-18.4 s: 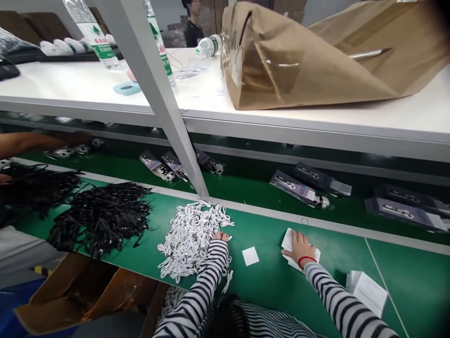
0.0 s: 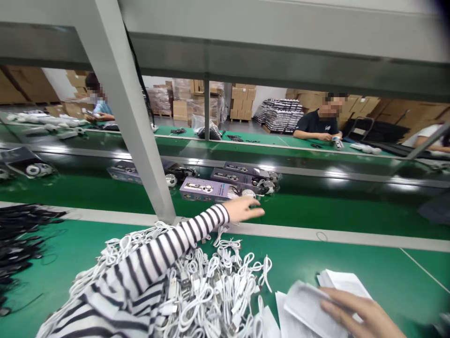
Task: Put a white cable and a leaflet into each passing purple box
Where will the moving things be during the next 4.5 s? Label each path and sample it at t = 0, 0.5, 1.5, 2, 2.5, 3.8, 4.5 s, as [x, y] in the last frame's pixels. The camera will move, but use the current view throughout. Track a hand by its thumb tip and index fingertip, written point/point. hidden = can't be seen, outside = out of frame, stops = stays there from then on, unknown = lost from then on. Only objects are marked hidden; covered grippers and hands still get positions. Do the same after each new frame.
white folded leaflet: [311, 309] [310, 189] [274, 199] [275, 194] hidden hidden hidden
white folded leaflets: hidden hidden hidden [345, 303] [345, 303] [300, 266] [285, 194]
purple product box: [206, 190] [206, 190] [233, 192] [252, 195] [260, 199] stops
left hand: [260, 218]/[260, 208] [250, 205]/[257, 203] [271, 213]/[268, 209] [250, 202]/[253, 195] [240, 252]/[235, 236] [242, 174]/[240, 175] [242, 182]/[250, 171]
right hand: [324, 300]/[309, 288] [317, 198]/[310, 192] [280, 190]/[275, 187] [274, 198]/[270, 193] [283, 234]/[275, 222] [309, 262]/[294, 256] [280, 183]/[282, 187]

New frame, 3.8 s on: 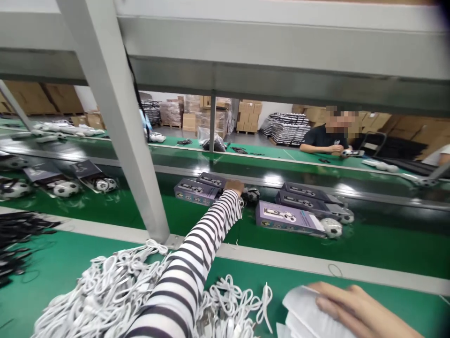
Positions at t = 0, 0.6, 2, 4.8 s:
white folded leaflets: [311, 315] [292, 218] [269, 195] hidden
left hand: [246, 188]/[243, 190] [245, 198]/[253, 186] [243, 196]/[247, 193] [270, 198]/[269, 194]
right hand: [322, 309]/[303, 296] [286, 203]/[288, 207] [274, 187]/[272, 193] [313, 204]/[318, 199]

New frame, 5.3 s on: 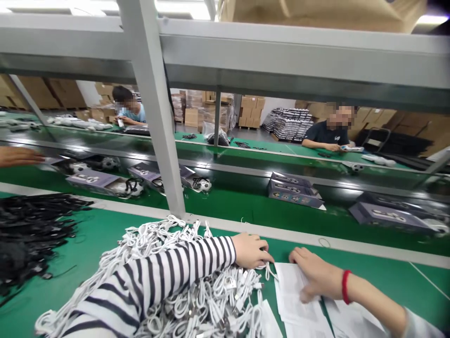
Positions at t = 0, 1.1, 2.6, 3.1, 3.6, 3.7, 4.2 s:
white folded leaflet: [295, 292] [280, 257] [275, 247] [278, 223] hidden hidden hidden
coiled white cable: hidden [252, 232] [241, 187] [239, 182] [232, 191] [239, 183] [260, 181]
left hand: [267, 267]/[276, 263] [254, 234]/[251, 230] [241, 185]/[240, 185] [239, 182]/[237, 181] [234, 196]/[234, 194] [236, 185]/[237, 184] [259, 182]/[260, 184]
right hand: [307, 304]/[292, 272] [282, 251]/[275, 246] [278, 239]/[272, 237] [280, 219]/[277, 219] [248, 187]/[247, 188] [255, 187]/[251, 186] [288, 242]/[282, 235]

